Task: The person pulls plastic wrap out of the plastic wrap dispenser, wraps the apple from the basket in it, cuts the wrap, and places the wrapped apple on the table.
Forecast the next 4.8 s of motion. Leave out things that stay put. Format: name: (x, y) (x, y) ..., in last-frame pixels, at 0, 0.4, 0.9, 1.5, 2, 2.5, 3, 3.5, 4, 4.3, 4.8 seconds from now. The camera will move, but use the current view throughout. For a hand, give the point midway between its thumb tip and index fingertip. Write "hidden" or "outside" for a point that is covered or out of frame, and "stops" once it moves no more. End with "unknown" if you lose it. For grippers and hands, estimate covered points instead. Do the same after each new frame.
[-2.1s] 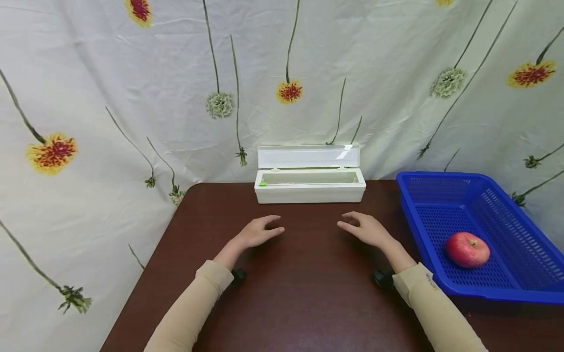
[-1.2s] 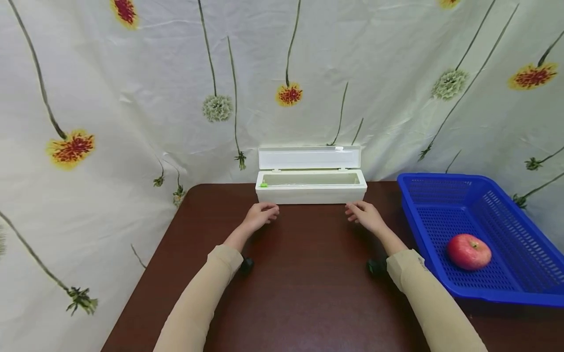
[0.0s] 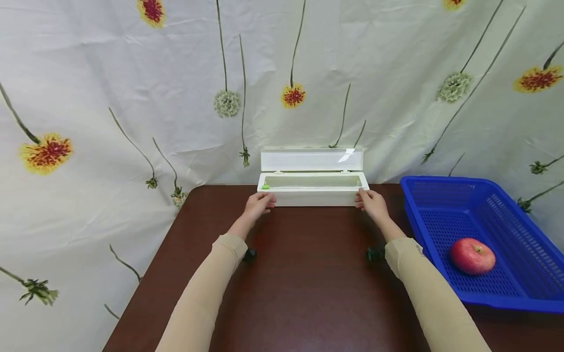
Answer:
clear plastic wrap sheet: hidden hidden (316, 189) (316, 189) (316, 191) (315, 192) (315, 195) (315, 197) stops
left hand: (262, 194) (263, 193) (263, 191) (263, 193) (260, 195) (259, 197) (258, 200) (257, 204) (256, 208) stops
right hand: (347, 191) (351, 189) (350, 187) (351, 190) (351, 194) (351, 192) (350, 197) (350, 202) (350, 205) (350, 206) (350, 210)

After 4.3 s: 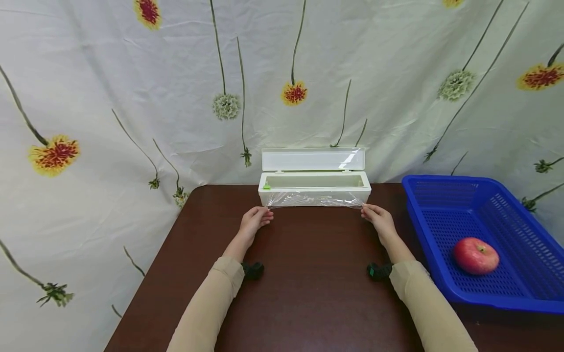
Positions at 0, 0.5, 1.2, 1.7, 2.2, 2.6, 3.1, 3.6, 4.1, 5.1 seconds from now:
clear plastic wrap sheet: (316, 198) (315, 200) (316, 202) (316, 204) (316, 205) (316, 207) (316, 209) (316, 211) stops
left hand: (257, 208) (256, 211) (257, 214) (256, 217) (255, 220) (255, 222) (254, 225) (254, 227) (252, 230) (251, 236)
right hand: (351, 206) (352, 209) (353, 213) (354, 217) (355, 219) (356, 221) (356, 224) (357, 227) (358, 230) (359, 235)

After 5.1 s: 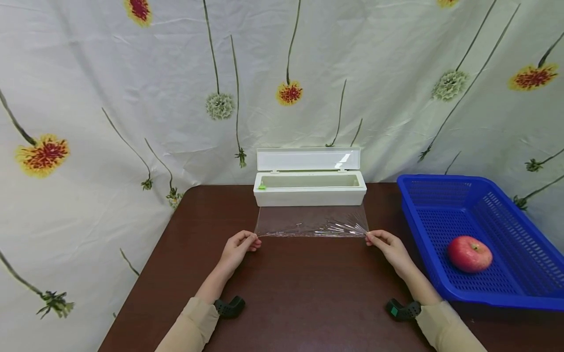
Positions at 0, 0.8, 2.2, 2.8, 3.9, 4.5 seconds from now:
clear plastic wrap sheet: (311, 215) (311, 217) (311, 222) stops
left hand: (247, 236) (245, 241) (244, 250) (244, 254) (244, 259) (247, 254)
right hand: (355, 235) (357, 240) (360, 249) (361, 253) (364, 256) (361, 252)

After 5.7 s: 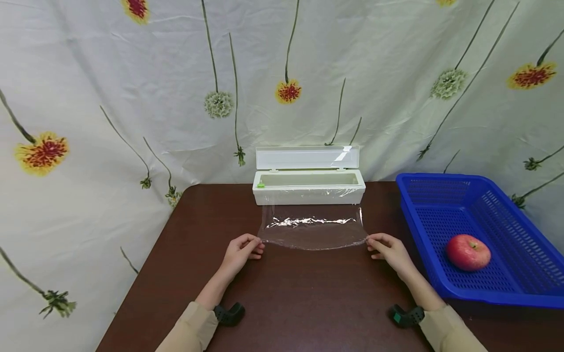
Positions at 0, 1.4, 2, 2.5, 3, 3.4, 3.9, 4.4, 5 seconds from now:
right hand: (356, 239) (358, 230) (355, 223) (356, 213) (373, 205) (395, 201) (429, 207) (462, 216) (471, 222)

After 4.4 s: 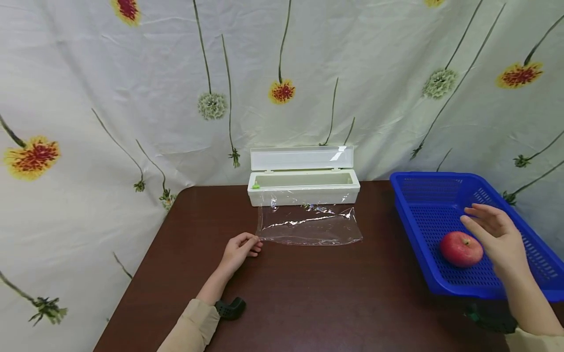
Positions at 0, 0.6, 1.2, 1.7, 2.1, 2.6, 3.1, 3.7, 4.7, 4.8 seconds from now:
right hand: (455, 213) (463, 220) (461, 228) (457, 233) (453, 235) (450, 241) (449, 243) (447, 245) (450, 238) (452, 237)

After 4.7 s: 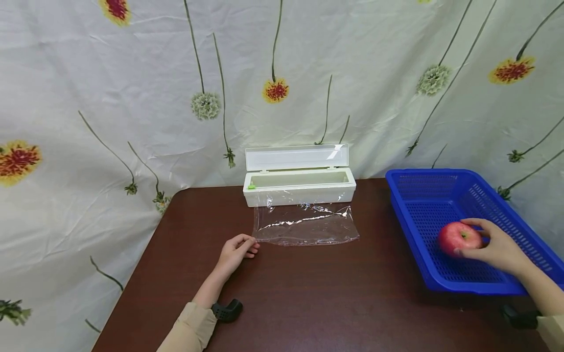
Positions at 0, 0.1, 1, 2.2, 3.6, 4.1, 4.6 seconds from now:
red apple: (460, 240) (462, 237) (457, 226) (417, 213) (347, 197) (325, 195) (314, 198)
right hand: (447, 235) (448, 234) (445, 222) (405, 208) (334, 193) (312, 191) (301, 193)

